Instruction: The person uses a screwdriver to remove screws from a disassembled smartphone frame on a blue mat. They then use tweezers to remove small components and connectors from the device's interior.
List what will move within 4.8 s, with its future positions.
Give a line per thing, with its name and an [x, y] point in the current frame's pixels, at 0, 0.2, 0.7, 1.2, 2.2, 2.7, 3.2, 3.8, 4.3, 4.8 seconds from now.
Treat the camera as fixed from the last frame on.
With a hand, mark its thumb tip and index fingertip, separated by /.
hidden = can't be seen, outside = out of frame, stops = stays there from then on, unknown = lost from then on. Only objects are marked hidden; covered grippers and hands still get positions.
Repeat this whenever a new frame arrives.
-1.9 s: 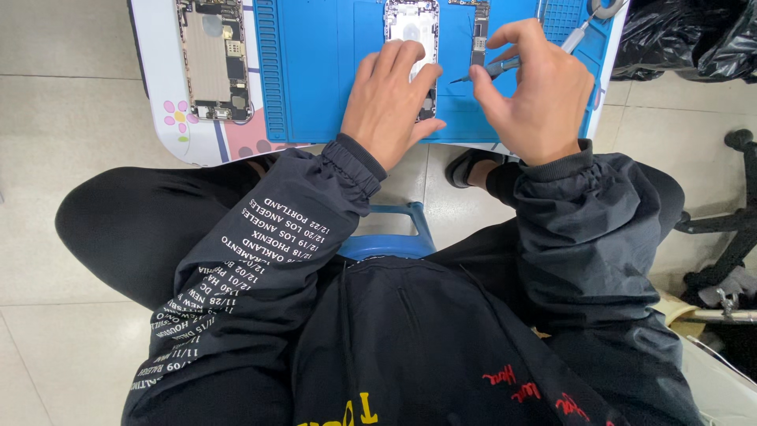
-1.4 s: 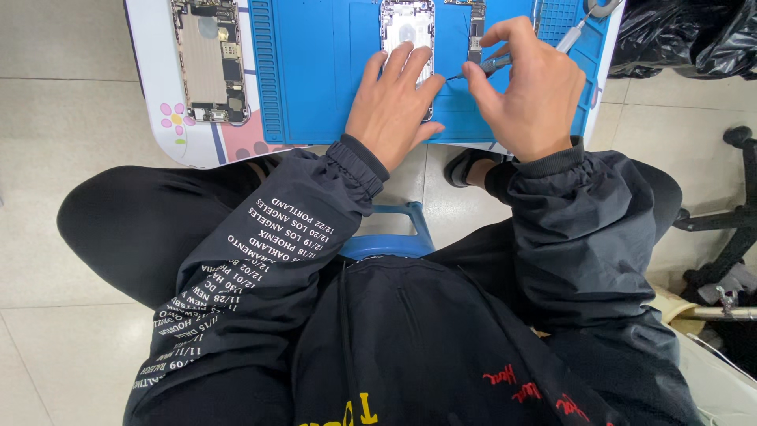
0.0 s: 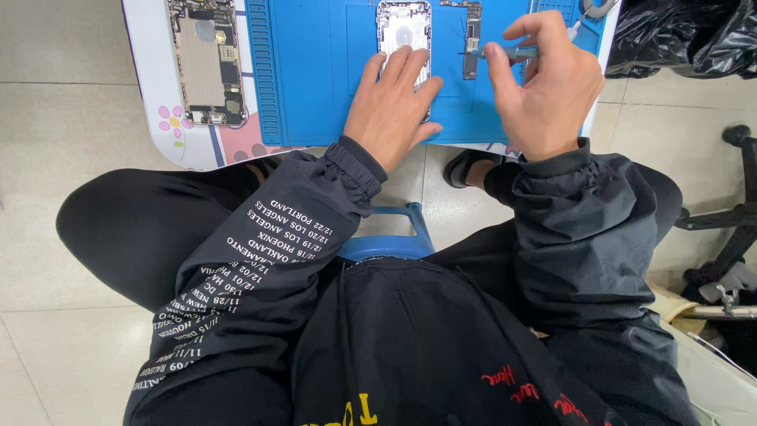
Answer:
blue precision screwdriver: [511, 53] [525, 49] [596, 32] [595, 51] hidden hidden [592, 63] stops
curved metal tweezers: [532, 7] [532, 7] [532, 7] [532, 7] [551, 30] [607, 58] [625, 79] [558, 89] [519, 94] [512, 90]
left hand: [438, 128]/[432, 84] [437, 128]/[435, 81] [443, 128]/[445, 77] [446, 128]/[448, 82] [445, 130]/[448, 67] [443, 127]/[442, 83] [443, 127]/[439, 84] [444, 129]/[441, 77] stops
right hand: [490, 42]/[512, 40] [503, 37]/[518, 46] [585, 38]/[613, 29] [586, 58]/[607, 42] [530, 38]/[528, 26] [576, 51]/[561, 26] [573, 63]/[554, 65] [510, 81]/[506, 85] [480, 87]/[479, 83] [475, 86]/[475, 82]

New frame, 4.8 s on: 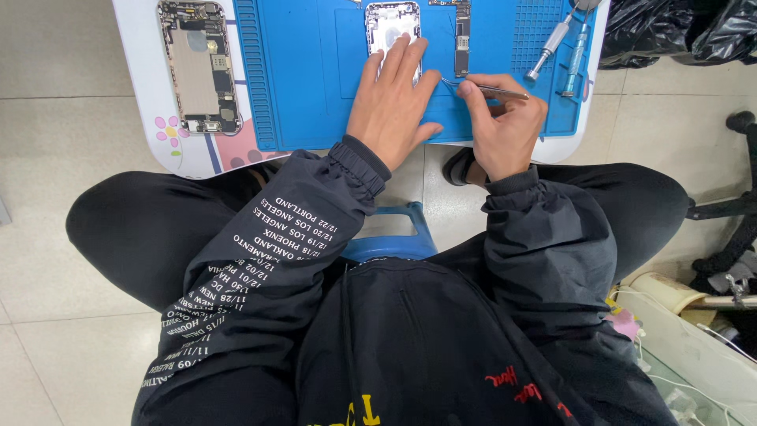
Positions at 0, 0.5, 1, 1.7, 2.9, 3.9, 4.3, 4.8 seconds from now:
curved metal tweezers: [487, 90] [516, 104] [513, 100] [513, 99] [479, 97] [493, 104] [497, 103] [515, 101]
left hand: [437, 126]/[430, 77] [438, 127]/[437, 78] [439, 127]/[436, 82] [439, 127]/[438, 85] [428, 123]/[423, 72] [416, 128]/[410, 73] stops
right hand: [466, 84]/[466, 80] [498, 93]/[493, 95] [494, 92]/[493, 90] [495, 89]/[494, 88] [458, 90]/[459, 84] [472, 95]/[472, 91] [475, 94]/[475, 90] [496, 89]/[492, 95]

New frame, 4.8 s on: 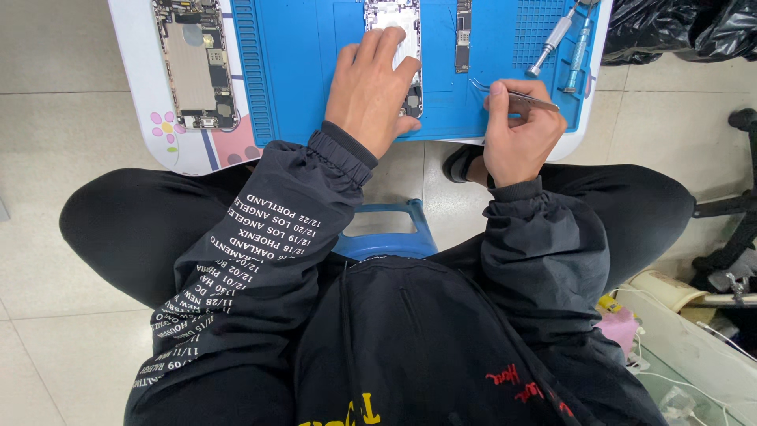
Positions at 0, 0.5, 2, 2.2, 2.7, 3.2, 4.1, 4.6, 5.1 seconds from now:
blue precision screwdriver: [578, 54] [578, 54] [587, 47] [588, 49] [596, 49] [513, 26] [420, 91] [417, 98] [413, 96]
curved metal tweezers: [517, 97] [523, 69] [470, 73] stops
left hand: [415, 125]/[409, 67] [413, 124]/[406, 83] [411, 87]/[410, 89] [416, 94]/[412, 90] [411, 86]/[408, 89] [403, 82]/[403, 88] [395, 88]/[396, 98] [392, 88]/[398, 97] [389, 84]/[398, 97]
right hand: [498, 84]/[493, 91] [521, 59]/[527, 36] [551, 43]/[562, 57] [586, 34]/[592, 44] [597, 55]/[600, 63] [524, 4]/[523, 7] [409, 88]/[418, 91] [405, 97]/[413, 94] [423, 87]/[413, 84]

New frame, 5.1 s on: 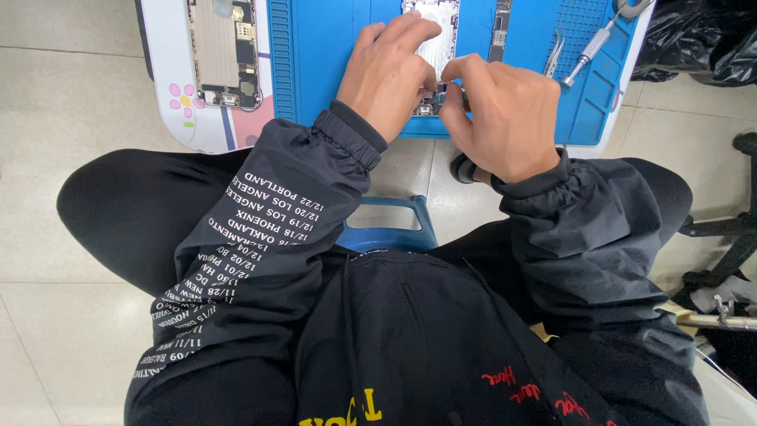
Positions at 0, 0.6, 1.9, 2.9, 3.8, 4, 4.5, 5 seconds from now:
right hand: [460, 83]/[451, 80] [425, 85]/[432, 82] [449, 93]/[444, 83] [438, 91]/[447, 80] [452, 94]/[450, 85] [448, 94]/[449, 88] [435, 86]/[438, 90] [440, 87]/[435, 84]

